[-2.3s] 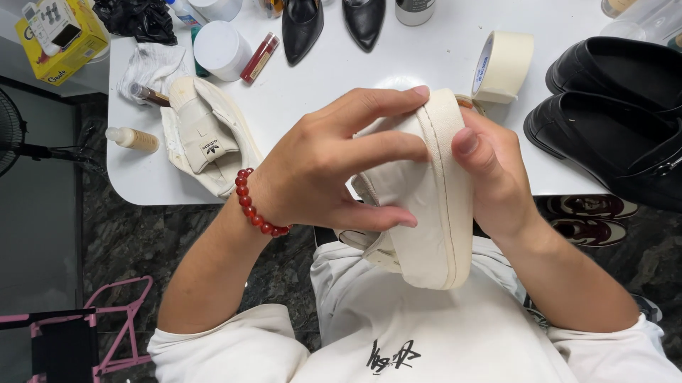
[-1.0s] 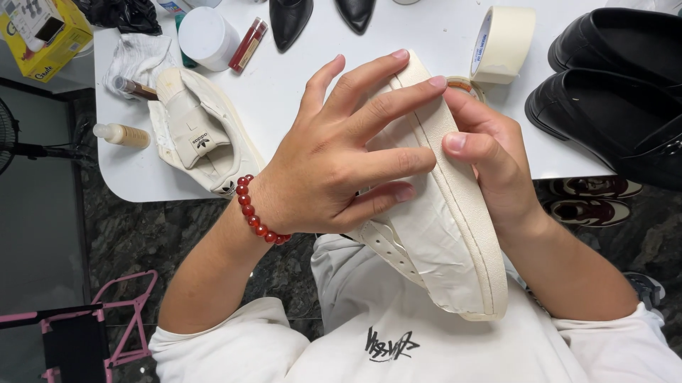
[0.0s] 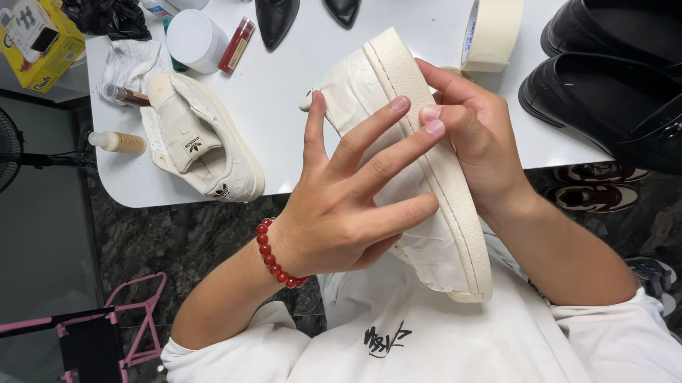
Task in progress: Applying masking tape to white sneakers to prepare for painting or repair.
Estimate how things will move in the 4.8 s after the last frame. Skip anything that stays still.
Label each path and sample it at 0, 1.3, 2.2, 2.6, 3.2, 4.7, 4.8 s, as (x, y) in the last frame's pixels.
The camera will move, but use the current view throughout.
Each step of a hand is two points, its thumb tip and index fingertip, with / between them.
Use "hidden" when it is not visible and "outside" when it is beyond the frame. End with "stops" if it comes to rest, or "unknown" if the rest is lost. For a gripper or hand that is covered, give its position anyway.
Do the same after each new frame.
white Adidas sneaker: (410, 165) (404, 144) (410, 157) (402, 139) (395, 124) (399, 134) (344, 130)
left hand: (408, 210)/(420, 212) (446, 240)/(441, 221) (421, 226)/(430, 227) (373, 204)/(357, 208) (398, 228)/(368, 185) (369, 244)/(319, 199) (313, 237)/(281, 193)
right hand: (433, 108)/(407, 65) (431, 69)/(391, 69) (435, 72)/(388, 74) (454, 80)/(411, 76) (464, 91)/(429, 81) (423, 110)/(383, 108) (420, 126)/(398, 123)

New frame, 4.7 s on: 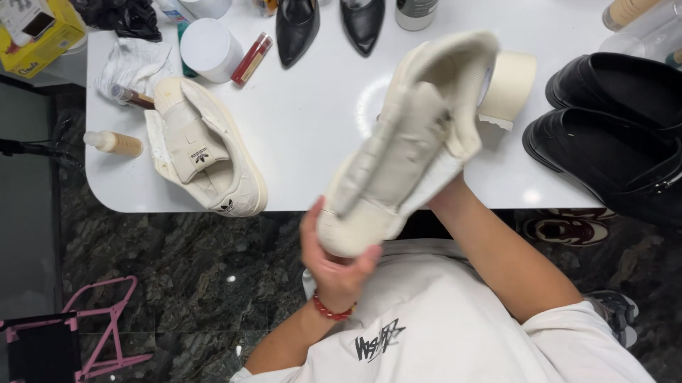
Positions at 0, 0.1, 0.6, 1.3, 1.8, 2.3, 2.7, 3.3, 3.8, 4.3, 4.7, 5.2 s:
white Adidas sneaker: (410, 144) (358, 134) (339, 111) (325, 120) stops
narrow masking tape roll: hidden (454, 130) (452, 136) (418, 192) (394, 207) (399, 219) (401, 235) (390, 247) (354, 231) (376, 266) (377, 285) (367, 307)
strip of masking tape: hidden hidden hidden hidden hidden hidden hidden hidden (416, 238) (424, 236) (426, 259) (424, 286)
left hand: (369, 248)/(323, 198) (315, 236)/(284, 188) (325, 195)/(287, 169) (332, 205)/(290, 179) (378, 192)/(389, 174) (393, 197)/(407, 190) (402, 209)/(420, 205) (390, 220)/(407, 215) (342, 221)/(340, 211) (386, 306)/(366, 289) (375, 330)/(356, 322) (390, 317)/(394, 290)
right hand: (434, 122)/(394, 115) (428, 138)/(405, 132) (442, 172)/(451, 150) (443, 202)/(432, 196) (434, 207)/(419, 185) (427, 208)/(418, 199) (431, 218)/(423, 210) (430, 238)/(430, 227) (441, 227)/(446, 230) (446, 232)/(447, 221) (456, 243)/(473, 192) (455, 267)/(449, 244)

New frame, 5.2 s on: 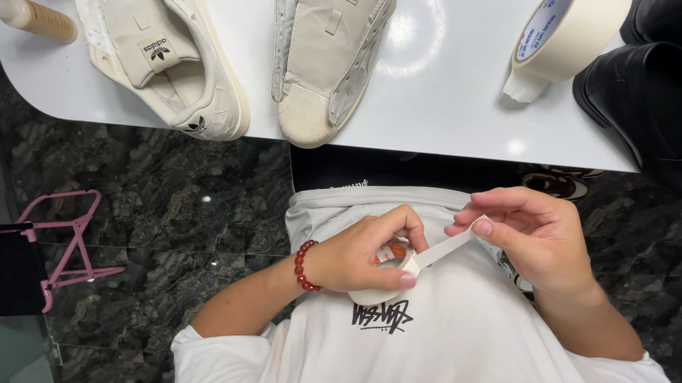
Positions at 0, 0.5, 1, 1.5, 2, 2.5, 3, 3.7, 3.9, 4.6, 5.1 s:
white Adidas sneaker: (328, 53) (328, 53) (328, 53) (328, 53) (328, 53) (328, 53) (398, 17) (397, 33) (404, 27) (364, 23) (381, 26)
narrow masking tape roll: (386, 271) (389, 268) (392, 268) (375, 259) (448, 155) (461, 57) stops
strip of masking tape: (445, 247) (441, 234) (432, 241) (459, 225) (543, 192) (503, 143) (477, 132) (437, 149) (422, 135) (416, 147) (447, 145)
left hand: (408, 281)/(412, 250) (423, 244)/(420, 247) (421, 243)/(421, 243) (395, 235)/(400, 235) (461, 173)/(470, 103) (379, 110)/(333, 64) (375, 134)/(340, 90) (412, 181)/(383, 165) (416, 183)/(392, 170) (416, 162)/(406, 157) (415, 179)/(409, 176)
right hand: (481, 227)/(478, 200) (449, 237)/(431, 199) (432, 250)/(436, 245) (466, 239)/(460, 237) (534, 189)/(521, 180) (510, 132)/(488, 119) (467, 96)/(408, 53) (445, 139)/(453, 130) (431, 133)/(439, 122) (417, 148)/(437, 127) (507, 132)/(528, 89)

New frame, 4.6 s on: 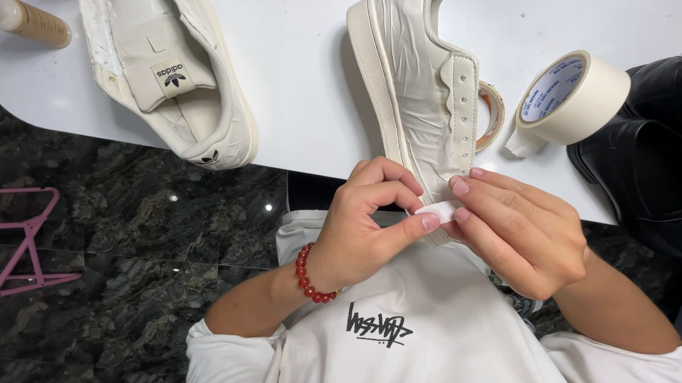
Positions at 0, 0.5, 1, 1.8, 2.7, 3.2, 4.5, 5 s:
white Adidas sneaker: (421, 106) (424, 112) (427, 120) (411, 126) (420, 131) (412, 131) (419, 136) (428, 133)
strip of masking tape: (437, 212) (466, 211) (464, 200) (432, 226) (461, 206) (459, 205) (459, 233) (454, 237)
left hand: (434, 225)/(422, 216) (431, 242)/(423, 236) (432, 218)/(428, 212) (417, 225)/(419, 214) (414, 221)/(414, 220) (417, 219)/(415, 217) (418, 230)/(422, 226) (428, 220)/(432, 200)
right hand: (439, 215)/(465, 202) (535, 218)/(555, 172) (505, 192)/(509, 179) (447, 227)/(444, 217) (483, 204)/(494, 186) (482, 203)/(506, 174) (461, 242)/(486, 207) (460, 254)/(456, 182)

